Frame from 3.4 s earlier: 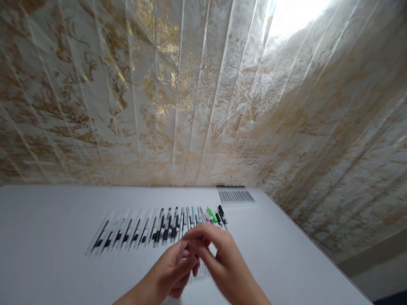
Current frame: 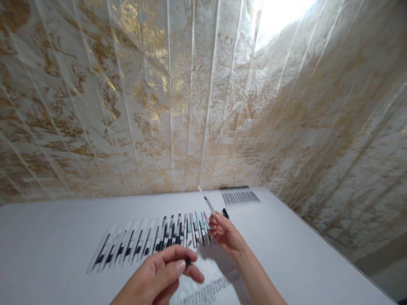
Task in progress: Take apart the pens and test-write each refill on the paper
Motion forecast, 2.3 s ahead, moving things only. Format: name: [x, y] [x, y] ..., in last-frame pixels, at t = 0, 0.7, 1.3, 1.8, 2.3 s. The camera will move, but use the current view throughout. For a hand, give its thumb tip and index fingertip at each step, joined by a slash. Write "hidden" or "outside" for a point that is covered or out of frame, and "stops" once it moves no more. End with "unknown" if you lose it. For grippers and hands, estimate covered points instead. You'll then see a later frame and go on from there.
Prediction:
clear pen with black end cap: [211, 208] [184, 223] [182, 228] [186, 231] [181, 235]
right hand: [215, 217]/[215, 219] [202, 224]/[202, 223] [204, 224]/[203, 241] [208, 223]/[209, 238] [200, 234]/[202, 251]

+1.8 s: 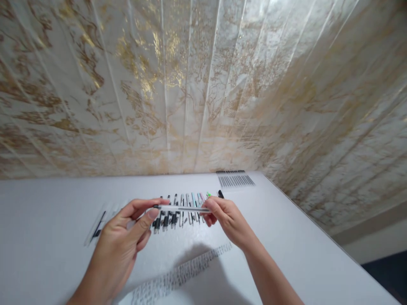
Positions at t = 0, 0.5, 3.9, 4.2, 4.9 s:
clear pen with black end cap: [182, 208] [177, 213] [232, 241] [230, 244] [229, 244]
right hand: [204, 202]/[205, 216] [195, 212]/[197, 227] [213, 241]/[215, 246] [213, 245]/[215, 251] [212, 245]/[215, 251]

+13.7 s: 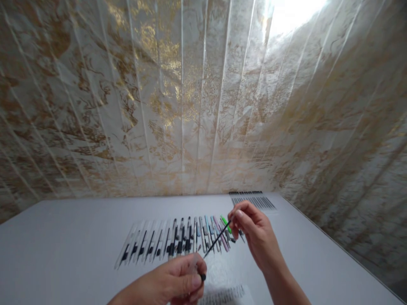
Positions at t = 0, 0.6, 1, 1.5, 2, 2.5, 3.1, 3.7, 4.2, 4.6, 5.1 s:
clear pen with black end cap: [194, 264] [196, 268] [188, 255] [195, 259] [193, 256] [195, 259] [193, 260] [191, 263] [189, 264] [193, 269] [192, 267]
black ink refill: [218, 238] [203, 252] hidden hidden hidden hidden hidden hidden hidden hidden hidden
left hand: [206, 278]/[202, 277] [209, 283]/[205, 282] [203, 260]/[202, 267] [211, 264]/[208, 274] [209, 261]/[211, 267] [206, 265]/[208, 284] [205, 262]/[206, 284] [202, 265]/[204, 283] [195, 269]/[201, 283] [203, 271]/[209, 284] [197, 268]/[200, 283]
right hand: [234, 211]/[234, 219] [211, 237]/[211, 241] [202, 262]/[200, 264] [202, 245]/[196, 243] [199, 251]/[193, 247] [201, 252]/[199, 251] [200, 254]/[196, 252] [198, 256]/[193, 252] [196, 259]/[197, 263] [197, 253]/[207, 281] [196, 255]/[207, 282]

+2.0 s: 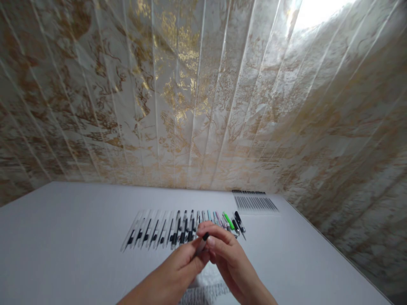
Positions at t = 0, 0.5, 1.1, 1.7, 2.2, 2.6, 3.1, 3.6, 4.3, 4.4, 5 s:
clear pen with black end cap: [200, 247] [203, 249] [200, 250] [198, 252] [195, 254] [198, 259] [197, 257] [198, 254] [193, 263] [192, 264] [196, 258]
left hand: [216, 252]/[216, 259] [213, 256]/[213, 274] [212, 253]/[211, 273] [209, 255]/[210, 273] [201, 258]/[206, 273] [208, 262]/[213, 275] [202, 258]/[204, 272] [199, 255]/[201, 267] [197, 273]/[204, 289] [196, 275]/[203, 290] [197, 262]/[203, 277]
right hand: [207, 242]/[201, 238] [209, 243]/[206, 241] [208, 244]/[204, 242] [205, 247]/[200, 243] [203, 249]/[204, 253] [204, 244]/[211, 272] [202, 246]/[211, 273] [207, 245]/[212, 263] [206, 259]/[205, 266] [206, 261]/[204, 267] [202, 255]/[207, 269]

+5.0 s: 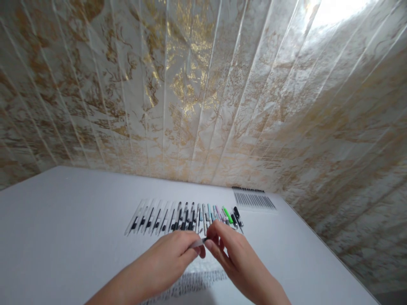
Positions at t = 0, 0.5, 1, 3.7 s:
clear pen with black end cap: [198, 243] [198, 246] [198, 245] [237, 281]
left hand: [199, 247]/[204, 261] [196, 248]/[202, 262] [198, 247]/[203, 260] outside
right hand: [204, 240]/[208, 254] [205, 234]/[210, 258] [204, 237]/[209, 255] [215, 274]/[217, 283]

